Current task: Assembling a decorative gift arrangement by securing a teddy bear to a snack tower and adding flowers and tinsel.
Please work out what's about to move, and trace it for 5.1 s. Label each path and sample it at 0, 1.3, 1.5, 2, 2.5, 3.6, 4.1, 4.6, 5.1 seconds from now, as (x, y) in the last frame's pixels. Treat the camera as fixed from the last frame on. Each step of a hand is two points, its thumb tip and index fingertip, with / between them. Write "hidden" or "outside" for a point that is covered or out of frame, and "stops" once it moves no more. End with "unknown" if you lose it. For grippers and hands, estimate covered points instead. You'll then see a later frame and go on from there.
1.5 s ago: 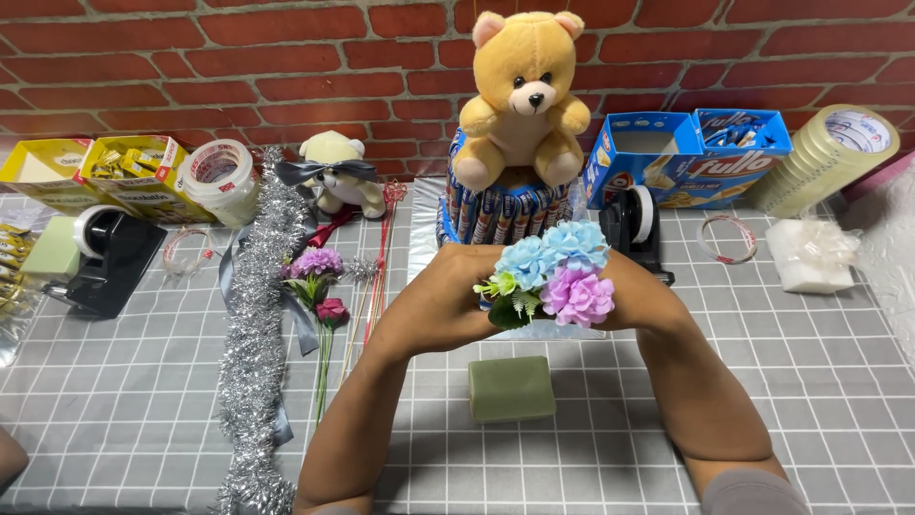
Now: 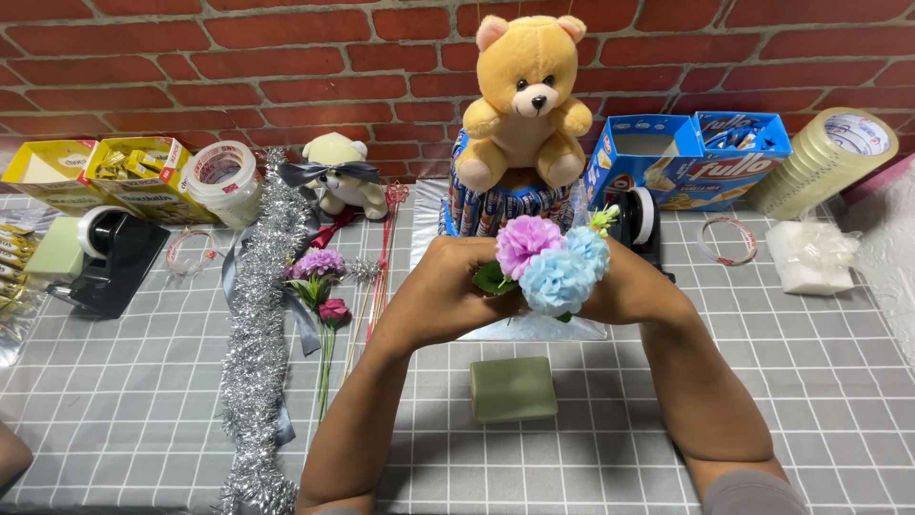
blue and purple artificial flower bunch: (553, 263) (556, 281) (551, 283) (535, 269) (559, 271) (588, 146) (567, 135) (569, 105) (577, 92)
left hand: (536, 294)/(518, 291) (524, 295)/(516, 288) (523, 293)/(515, 286) (534, 297)/(524, 288) (532, 300)/(518, 294) (555, 183)/(541, 164) (536, 164)/(534, 147) (535, 145)/(521, 146) (537, 143)/(518, 151)
right hand: (541, 291)/(578, 293) (536, 299)/(573, 294) (532, 293)/(580, 286) (529, 294)/(557, 296) (555, 295)/(533, 265) (541, 209)/(580, 219) (560, 159)/(605, 201) (542, 147)/(590, 180) (541, 146)/(587, 172)

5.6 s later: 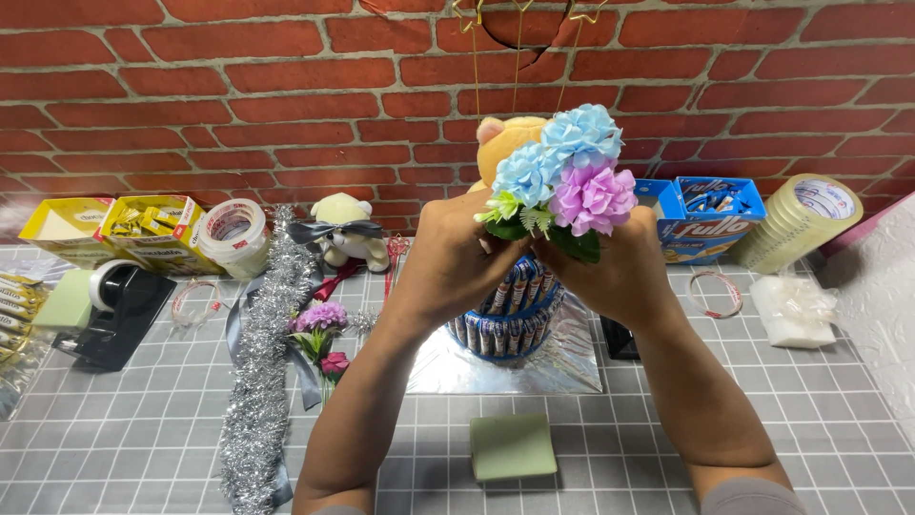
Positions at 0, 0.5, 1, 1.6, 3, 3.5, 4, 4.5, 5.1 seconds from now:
blue and purple artificial flower bunch: (565, 179) (566, 193) (584, 165) (582, 153) (541, 200) (563, 199) (530, 215) (529, 217) (516, 232)
left hand: (529, 225)/(515, 233) (523, 218)/(520, 220) (531, 207)/(528, 217) (533, 206)/(528, 214) (523, 238)/(511, 244) (480, 237)/(513, 193) (492, 238)/(506, 185) (488, 254)/(461, 209) (476, 256)/(461, 207)
right hand: (535, 223)/(571, 248) (537, 206)/(569, 243) (538, 205)/(575, 255) (544, 202)/(582, 254) (556, 237)/(571, 239) (546, 215)/(589, 251) (534, 217)/(562, 262) (537, 227)/(571, 259) (530, 226)/(561, 271)

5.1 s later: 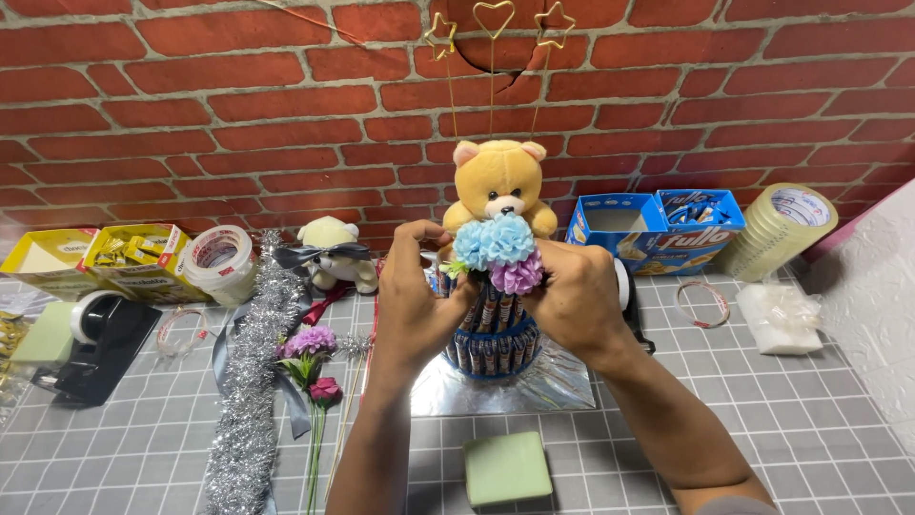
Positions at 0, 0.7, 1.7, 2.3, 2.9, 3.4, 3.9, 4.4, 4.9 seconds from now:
left hand: (461, 279)/(443, 232) (461, 281)/(451, 242) (469, 287)/(461, 237) (472, 247)/(476, 235) (448, 263)/(438, 253) (446, 278)/(440, 243) (478, 259)/(487, 229) (462, 257)/(462, 224) (458, 281)/(442, 249)
right hand: (513, 248)/(545, 292) (511, 262)/(527, 288) (507, 317)/(548, 249) (501, 305)/(519, 227) (583, 247)/(573, 216) (556, 257)/(563, 237) (491, 294)/(513, 233) (544, 284)/(542, 221) (541, 265)/(551, 244)

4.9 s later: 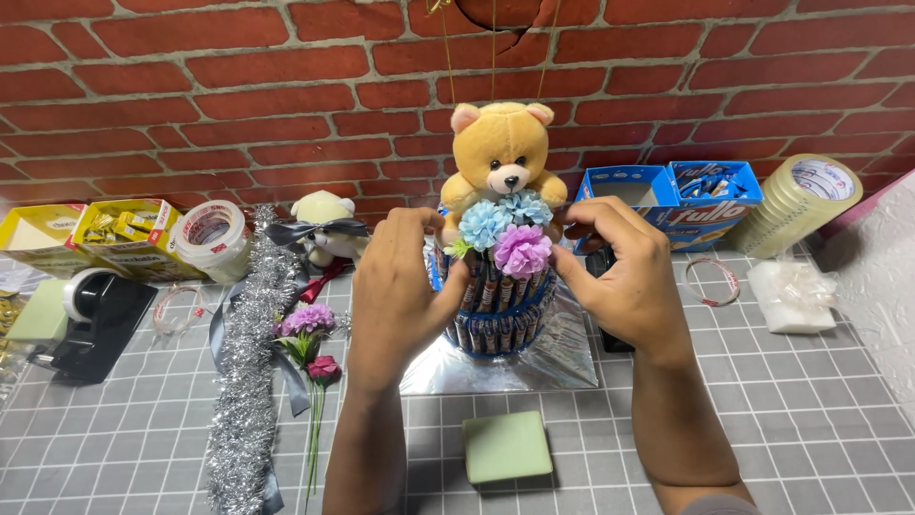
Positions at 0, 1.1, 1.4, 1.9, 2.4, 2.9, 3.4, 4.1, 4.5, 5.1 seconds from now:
silver tinsel garland: (244, 360) (244, 360) (244, 360) (244, 360) (244, 360) (244, 360) (244, 360) (244, 360) (244, 360) (238, 398)
left hand: (458, 262)/(441, 228) (434, 234)/(436, 198) (444, 248)/(456, 206) (435, 250)/(442, 210) (433, 247)/(445, 217) (474, 282)/(498, 229) (445, 253)/(451, 225) (407, 247)/(416, 236) (377, 262)/(380, 256) (277, 283)/(234, 274)
right hand: (548, 245)/(559, 222) (571, 224)/(576, 203) (549, 236)/(555, 219) (561, 236)/(573, 220) (567, 228)/(572, 224) (521, 271)/(520, 255) (557, 233)/(564, 224) (576, 238)/(583, 240) (565, 327)/(568, 307) (542, 345)/(530, 306)

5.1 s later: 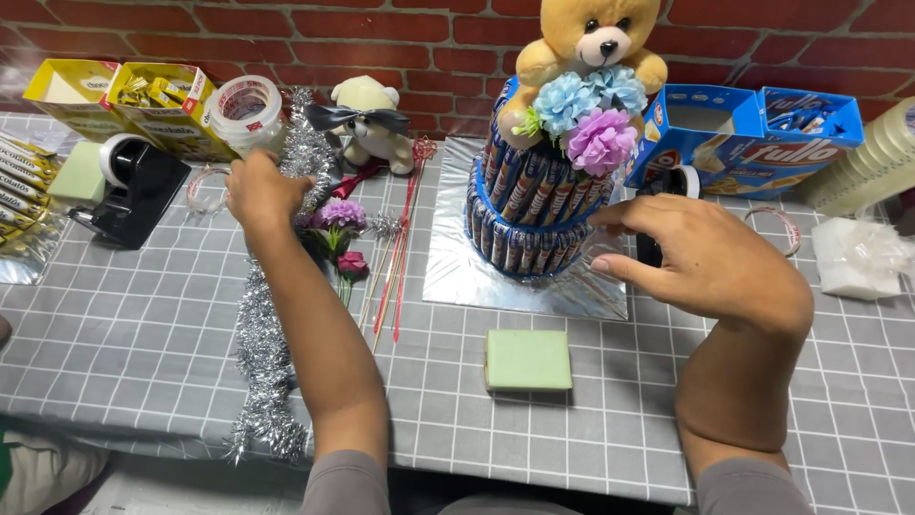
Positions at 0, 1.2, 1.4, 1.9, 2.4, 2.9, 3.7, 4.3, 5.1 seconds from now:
silver tinsel garland: (272, 286) (242, 89) (395, 226) (514, 292) (535, 280) (571, 254) (693, 152) (682, 153) (677, 245)
left hand: (316, 177)/(273, 161) (292, 150)/(306, 125) (402, 235)/(438, 223) (545, 296)/(563, 265) (581, 290)/(569, 287) (495, 270)/(521, 240) (458, 195)/(481, 188) (462, 185)/(497, 174) (530, 334)/(563, 274)
right hand: (599, 262)/(589, 223) (597, 270)/(581, 221) (584, 301)/(550, 208) (600, 292)/(618, 294) (604, 337)/(573, 256) (728, 277)/(698, 287) (859, 123)/(825, 132) (847, 119)/(810, 133) (709, 265)/(695, 230)

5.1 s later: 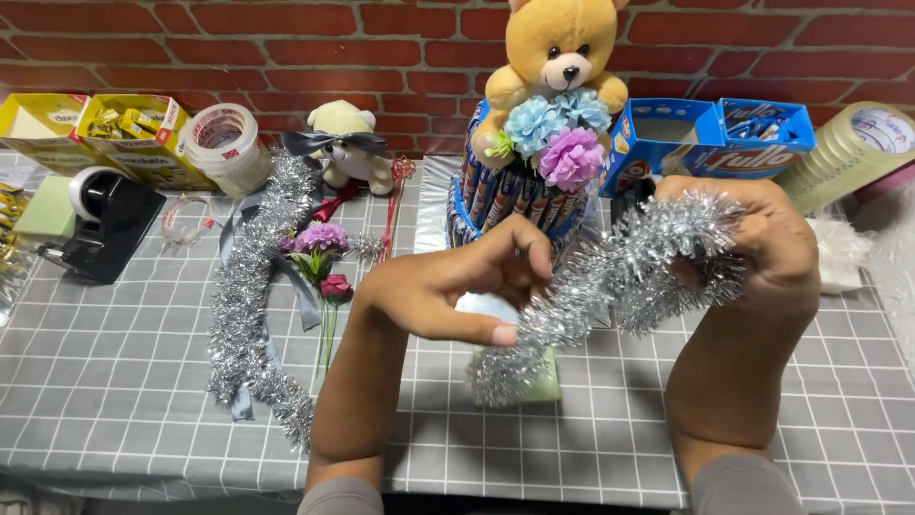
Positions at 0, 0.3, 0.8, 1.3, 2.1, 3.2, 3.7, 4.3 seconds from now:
silver tinsel garland: (643, 243) (620, 232) (650, 233) outside outside (611, 244) (647, 266) (533, 257)
left hand: (511, 337)/(540, 278) (546, 385)/(584, 341) (486, 377)/(525, 368) (463, 110)/(495, 72) outside (469, 180)/(478, 167) (454, 216)/(466, 204) (471, 242)/(485, 226)
right hand: (678, 261)/(662, 230) (700, 239)/(699, 231) (766, 220)/(720, 209) (738, 159)/(734, 104) outside (590, 180)/(582, 178) (597, 215)/(587, 212) (567, 258)/(542, 244)

